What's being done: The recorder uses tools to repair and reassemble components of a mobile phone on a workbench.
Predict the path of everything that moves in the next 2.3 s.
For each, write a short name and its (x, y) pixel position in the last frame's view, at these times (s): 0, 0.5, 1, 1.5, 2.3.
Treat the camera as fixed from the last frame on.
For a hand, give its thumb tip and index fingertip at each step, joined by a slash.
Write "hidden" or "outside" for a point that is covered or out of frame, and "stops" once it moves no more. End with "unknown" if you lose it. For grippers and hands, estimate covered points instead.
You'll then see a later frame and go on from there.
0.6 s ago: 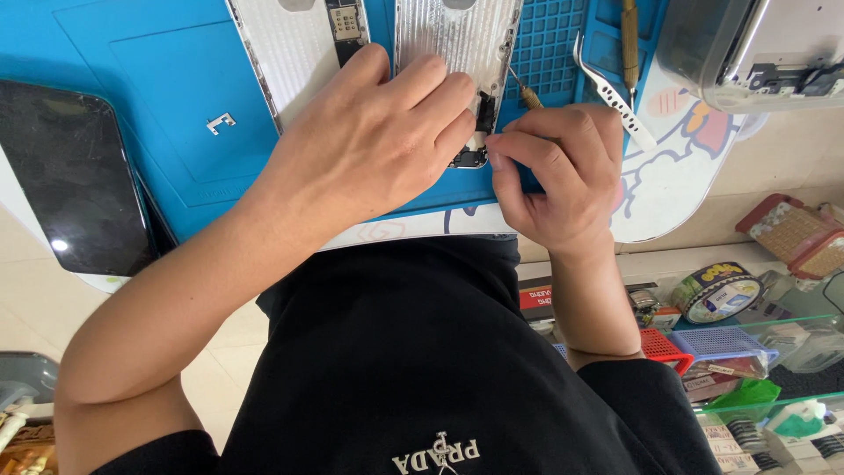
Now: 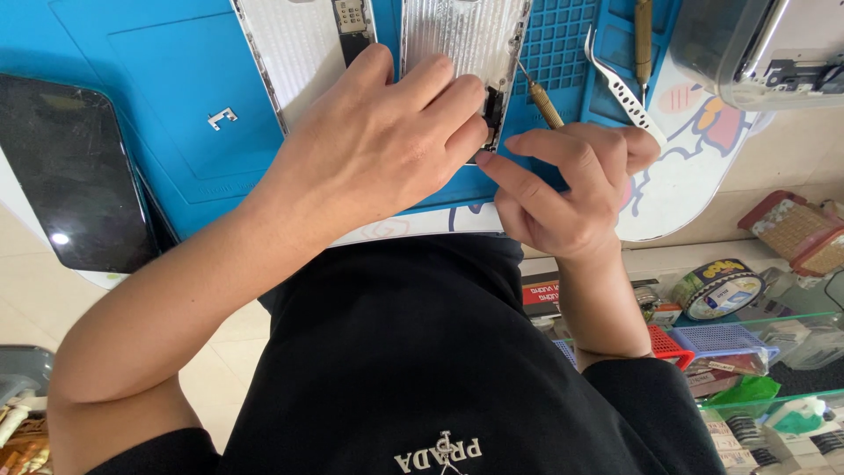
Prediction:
right hand: (503, 172)/(488, 158) (486, 200)/(469, 164) (490, 197)/(468, 159) (489, 190)/(467, 158) (484, 185)/(472, 159)

